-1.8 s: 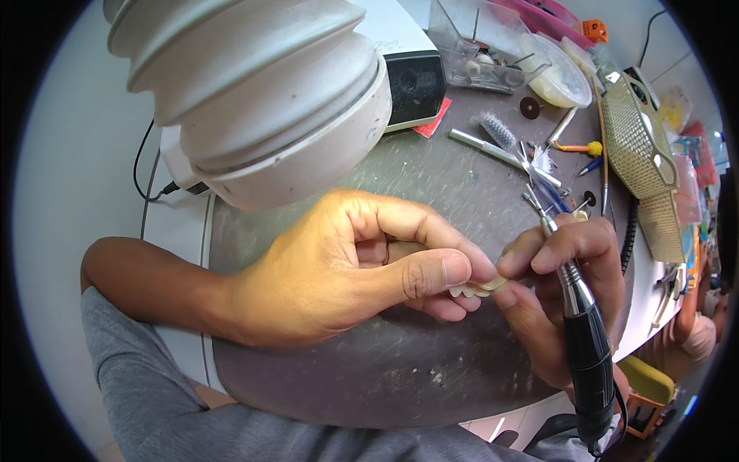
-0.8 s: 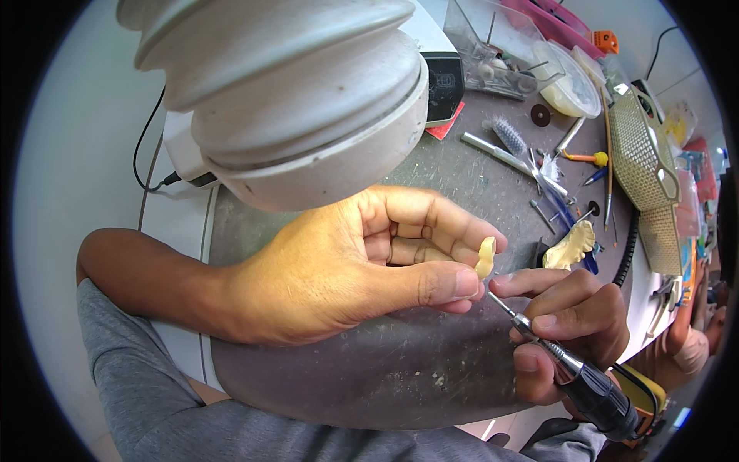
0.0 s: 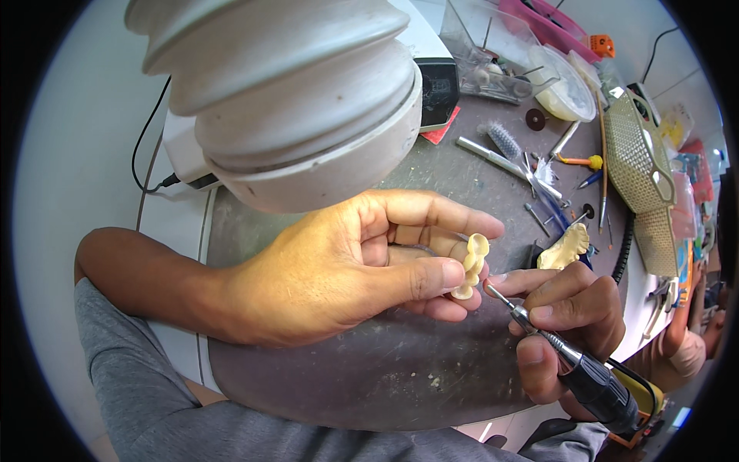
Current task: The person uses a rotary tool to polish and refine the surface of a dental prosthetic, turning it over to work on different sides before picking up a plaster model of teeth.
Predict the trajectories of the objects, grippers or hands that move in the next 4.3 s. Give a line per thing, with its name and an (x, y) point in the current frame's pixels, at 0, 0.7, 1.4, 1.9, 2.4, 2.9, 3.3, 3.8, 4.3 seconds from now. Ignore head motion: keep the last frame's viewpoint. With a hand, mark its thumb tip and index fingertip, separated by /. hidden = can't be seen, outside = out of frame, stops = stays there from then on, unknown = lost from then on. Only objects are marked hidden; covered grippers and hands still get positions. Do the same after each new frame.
small ivory dental bridge: (472, 266) (472, 284) (474, 285) (470, 280) (470, 287) (469, 285) (467, 280) stops
black and silver rotary tool: (578, 368) (560, 350) (563, 340) (567, 341) (562, 375) (556, 378) (582, 360) (585, 357) (581, 349)
left hand: (463, 270)/(488, 228) (459, 304)/(474, 268) (461, 314)/(474, 274) (461, 305)/(469, 271) (460, 314)/(472, 277) (467, 313)/(476, 279) (462, 296)/(465, 269) (462, 292)/(465, 260) (463, 297)/(463, 261)
right hand: (506, 352)/(539, 313) (474, 319)/(523, 280) (479, 313)/(527, 272) (487, 322)/(518, 279) (487, 356)/(527, 317) (481, 362)/(519, 318) (514, 336)/(557, 294) (512, 326)/(537, 291) (511, 317)/(541, 278)

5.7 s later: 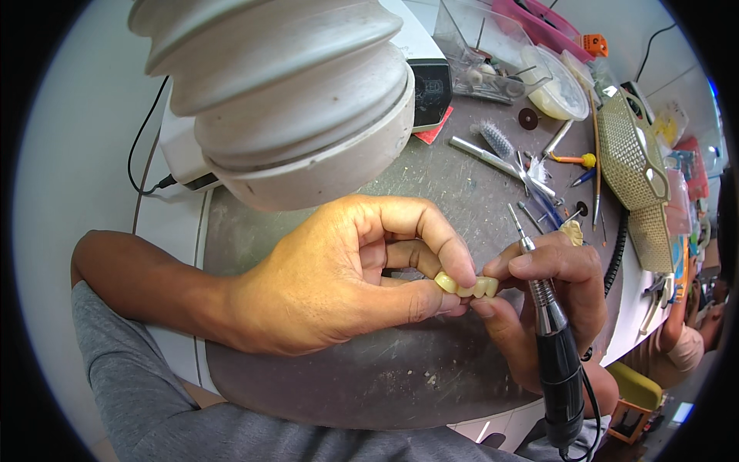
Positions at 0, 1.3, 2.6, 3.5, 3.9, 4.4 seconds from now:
small ivory dental bridge: (468, 286) (463, 263) hidden (458, 263) stops
black and silver rotary tool: (553, 335) (579, 363) (561, 359) stops
left hand: (450, 310)/(462, 284) (465, 282)/(478, 256) unknown
right hand: (474, 306)/(517, 260) (503, 329)/(535, 288) (482, 340)/(524, 293) stops

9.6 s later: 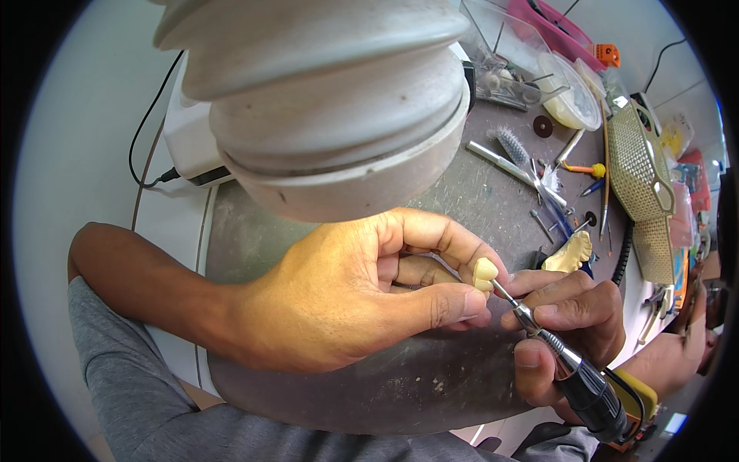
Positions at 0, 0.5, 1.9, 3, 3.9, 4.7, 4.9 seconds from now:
black and silver rotary tool: (575, 371) (578, 374) (593, 374) (595, 363) (593, 365) (587, 374) (589, 384)
left hand: (472, 300)/(493, 273) (473, 300)/(493, 277) (474, 303)/(493, 279) (475, 280)/(474, 266) (473, 285)/(479, 269) (470, 313)/(498, 278) (473, 319)/(507, 278)
right hand: (497, 354)/(545, 309) (499, 355)/(545, 312) (541, 356)/(570, 302) (541, 346)/(569, 293) (521, 343)/(564, 290) (522, 361)/(577, 303) (512, 369)/(568, 309)

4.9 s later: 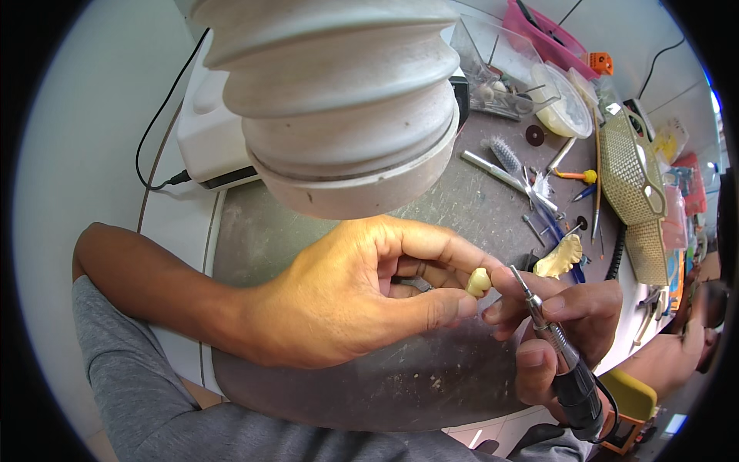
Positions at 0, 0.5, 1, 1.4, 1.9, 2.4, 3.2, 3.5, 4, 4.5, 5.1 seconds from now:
small ivory dental bridge: (478, 283) (475, 277) (471, 276) (456, 273) (449, 273) (453, 272) (450, 272) (455, 285) (492, 368) (482, 294) (476, 295)
black and silver rotary tool: (570, 367) (556, 385) (558, 387) (698, 345) (621, 338) (607, 295) stops
yellow plaster teeth model: (560, 258) (560, 258) (560, 258) (560, 258) (560, 258) (560, 258) (560, 258) (560, 258) (581, 296) (509, 339) (511, 311)
left hand: (461, 314)/(492, 276) (466, 305)/(481, 274) (466, 304)/(479, 278) (452, 292)/(473, 260) (456, 285)/(477, 253) (449, 264)/(472, 241) (448, 261)/(472, 247) (454, 312)/(463, 286) (466, 389)/(507, 332) (473, 315)/(492, 279) (468, 321)/(482, 277)
right hand: (501, 360)/(549, 302) (495, 355)/(547, 299) (494, 357)/(546, 299) (654, 303)/(615, 309) (590, 347)/(604, 322) (582, 324)/(603, 306) (585, 321)/(608, 301) (571, 292)/(599, 258) (559, 301)/(603, 261) (518, 358)/(521, 309) (491, 340)/(540, 242)

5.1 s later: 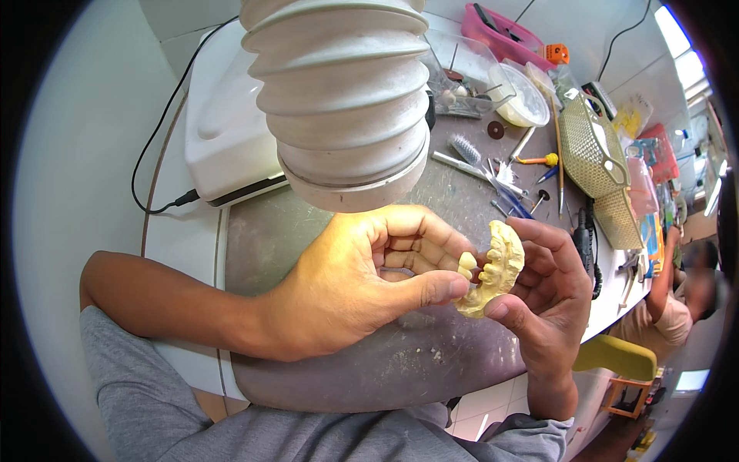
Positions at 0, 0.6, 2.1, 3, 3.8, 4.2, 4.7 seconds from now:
small ivory dental bridge: (465, 268) (466, 269) (463, 272) (466, 271) (464, 270) (458, 268) (447, 230)
yellow plaster teeth model: (497, 269) (482, 268) (482, 271) (480, 269) (479, 268) (476, 263) (503, 280)
left hand: (462, 289)/(468, 253) (459, 290)/(460, 256) (450, 281)/(456, 265) (461, 275)/(460, 260) (454, 280)/(456, 259) (451, 287)/(451, 258) (451, 251)/(456, 219)
right hand: (484, 305)/(514, 221) (469, 308)/(499, 224) (449, 333)/(505, 235) (483, 307)/(491, 222) (462, 327)/(495, 224) (455, 309)/(491, 222) (497, 304)/(525, 242)

